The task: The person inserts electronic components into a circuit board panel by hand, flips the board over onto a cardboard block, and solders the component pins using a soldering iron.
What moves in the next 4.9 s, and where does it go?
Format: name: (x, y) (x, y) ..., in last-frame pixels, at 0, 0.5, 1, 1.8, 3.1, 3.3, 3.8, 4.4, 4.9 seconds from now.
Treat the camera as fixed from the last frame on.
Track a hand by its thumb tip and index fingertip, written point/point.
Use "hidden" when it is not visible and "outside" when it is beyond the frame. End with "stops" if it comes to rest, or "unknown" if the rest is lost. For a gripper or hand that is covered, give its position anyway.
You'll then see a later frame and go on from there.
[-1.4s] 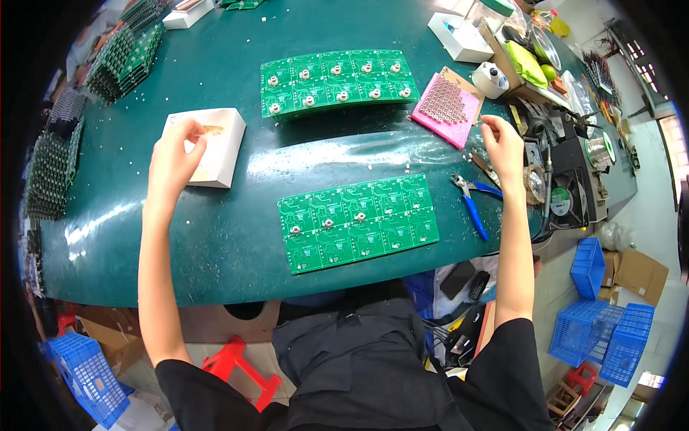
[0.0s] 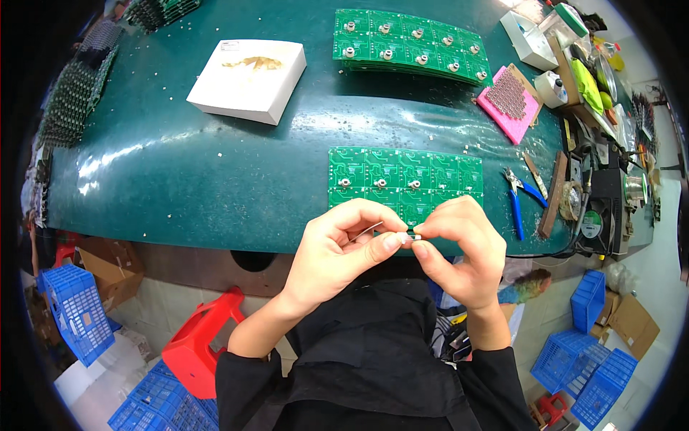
small metal component with pins: (415, 236) (425, 229) (450, 187) stops
small metal component with pins: hidden hidden hidden hidden (535, 115) (498, 165) (430, 233) (432, 239) (476, 189)
small white plastic spacer: (402, 238) (421, 230) (449, 188) hidden hidden hidden hidden hidden hidden
small white plastic spacer: hidden hidden hidden hidden hidden (334, 146) (408, 232) (425, 240) (472, 189)
left hand: (396, 240)/(398, 224) (404, 247)/(396, 233) (333, 222)/(330, 207) (278, 205)/(300, 199) (254, 61)/(246, 57) (323, 144)/(323, 130) (402, 237)/(406, 220) (413, 245)/(408, 235) (364, 216)/(363, 214)
right hand: (413, 242)/(425, 230) (424, 235)/(429, 222) (455, 192)/(458, 184) (449, 190)/(453, 183) (533, 116)/(535, 117) (492, 172)/(494, 160) (429, 234)/(434, 221) (428, 247)/(438, 233) (477, 193)/(484, 188)

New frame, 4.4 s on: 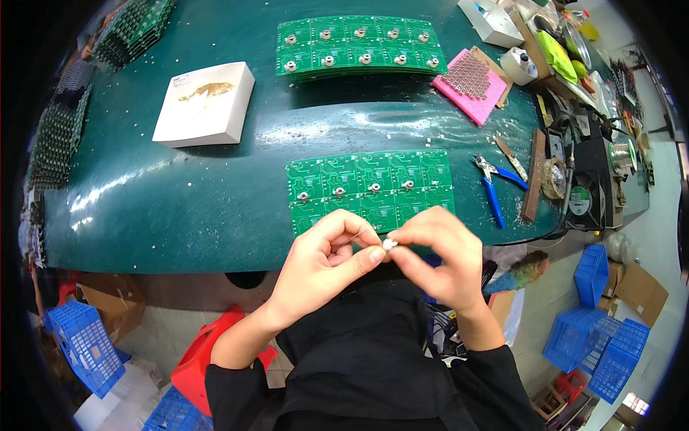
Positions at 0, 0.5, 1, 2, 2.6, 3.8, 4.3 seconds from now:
small metal component with pins: (391, 244) (443, 183) (445, 183) (438, 183) stops
small metal component with pins: hidden hidden hidden (494, 102) (406, 217) (330, 232) (331, 231)
small white plastic spacer: (388, 245) (442, 183) (444, 184) hidden hidden hidden hidden
small white plastic spacer: hidden hidden hidden hidden (285, 185) (320, 235) (321, 234)
left hand: (376, 251)/(370, 241) (320, 229)/(320, 226) (307, 228)/(308, 225) (234, 99)/(232, 90) (273, 188)/(276, 172) (286, 248)/(278, 240) (301, 248)/(294, 229)
right hand: (391, 251)/(398, 236) (447, 187)/(454, 180) (448, 187)/(456, 183) (495, 101)/(501, 98) (395, 226)/(398, 210) (333, 238)/(329, 229) (331, 238)/(328, 229)

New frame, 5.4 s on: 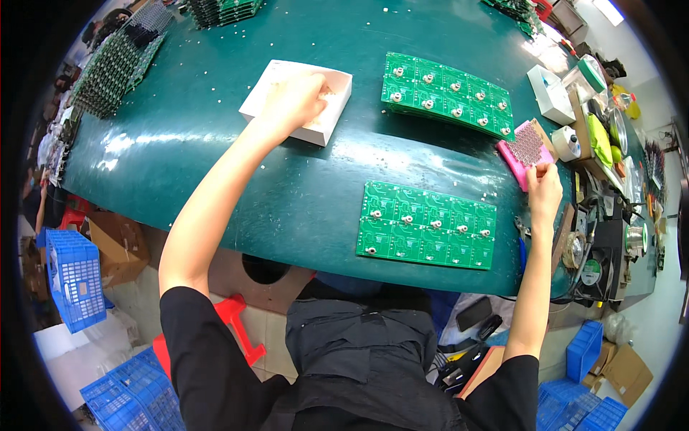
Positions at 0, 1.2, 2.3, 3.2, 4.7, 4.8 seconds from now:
small metal component with pins: (534, 166) (418, 273) (408, 255) (406, 254) stops
small white plastic spacer: hidden (403, 270) (406, 255) (404, 254) hidden hidden
left hand: (319, 96)/(318, 89) (395, 275)/(397, 260) (358, 266)/(356, 259) (350, 267)/(350, 260) (314, 101)/(311, 94) (318, 100)/(314, 94)
right hand: (534, 167)/(541, 168) (412, 276)/(425, 265) (412, 259)/(418, 252) (412, 261)/(416, 253) (525, 164)/(530, 165) (525, 164)/(530, 165)

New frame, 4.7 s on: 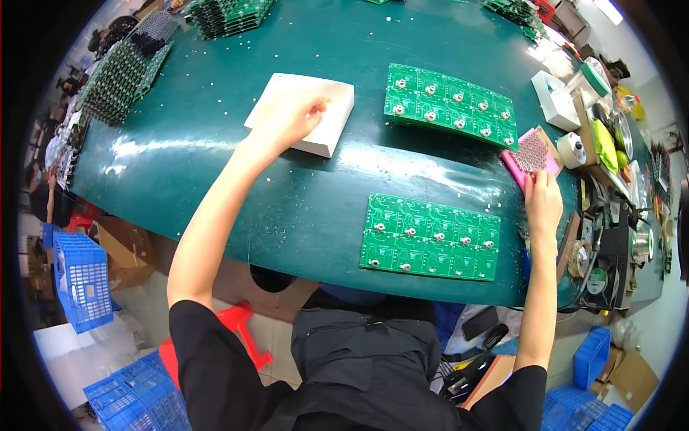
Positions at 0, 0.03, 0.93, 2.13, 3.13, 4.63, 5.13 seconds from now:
small metal component with pins: (531, 171) (531, 171) (449, 284) (435, 296) (438, 269) stops
small metal component with pins: hidden hidden hidden hidden hidden (530, 186) (453, 291)
small white plastic spacer: hidden hidden (425, 277) (431, 296) (435, 269) hidden hidden
left hand: (320, 112)/(316, 105) (323, 111)/(319, 105) (419, 268)/(416, 258) (415, 298)/(417, 284) (370, 273)/(373, 266) (307, 98)/(304, 94) (419, 283)/(423, 267)
right hand: (530, 172)/(535, 173) (530, 172)/(535, 173) (439, 286)/(456, 274) (437, 297)/(445, 290) (442, 276)/(449, 268) (531, 190)/(535, 185) (449, 292)/(466, 280)

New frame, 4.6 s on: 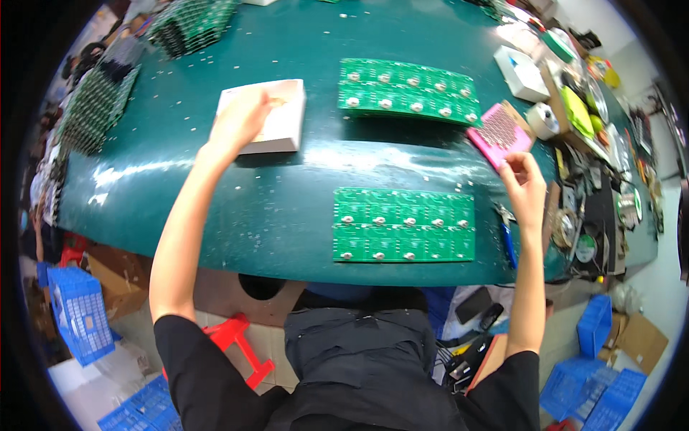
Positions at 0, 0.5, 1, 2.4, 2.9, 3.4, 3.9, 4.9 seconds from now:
small metal component with pins: (504, 162) (430, 274) (426, 280) (444, 256) (441, 255) stops
small white plastic spacer: hidden (402, 269) (410, 280) (442, 256) (439, 255) (439, 257) hidden hidden
left hand: (268, 104)/(265, 101) (391, 271)/(393, 255) (402, 283)/(405, 269) (363, 281)/(364, 273) (355, 280)/(356, 273) (351, 280)/(353, 273) (299, 233)/(300, 227) (329, 182)/(327, 173)
right hand: (504, 166)/(508, 159) (423, 277)/(438, 263) (421, 285)/(433, 274) (447, 263)/(455, 255) (445, 260)/(454, 254) (446, 263)/(454, 256) (500, 186)/(502, 179) (498, 196)/(502, 188)

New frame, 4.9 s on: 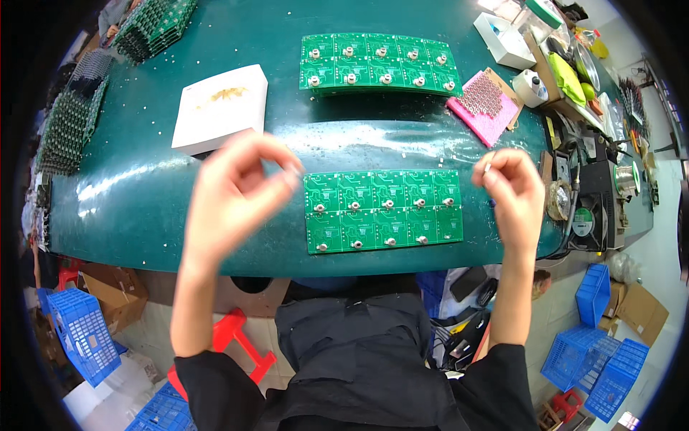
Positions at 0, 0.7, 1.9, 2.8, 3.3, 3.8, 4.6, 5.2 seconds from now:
small metal component with pins: (487, 167) (414, 272) (453, 236) (448, 235) (448, 235) (448, 235) (448, 235) hidden
small white plastic spacer: (297, 172) (406, 273) (451, 237) hidden hidden hidden hidden hidden
left hand: (287, 175)/(284, 165) (400, 276)/(405, 262) (311, 252)/(312, 241) (234, 243)/(237, 218) (286, 222)/(289, 217) (248, 213)/(254, 203) (229, 200)/(237, 192) (266, 212)/(273, 206)
right hand: (482, 171)/(486, 161) (414, 277)/(425, 264) (456, 243)/(463, 234) (508, 229)/(510, 215) (471, 210)/(469, 203) (488, 324)/(479, 320) (565, 233)/(565, 232) (453, 179)/(451, 162)

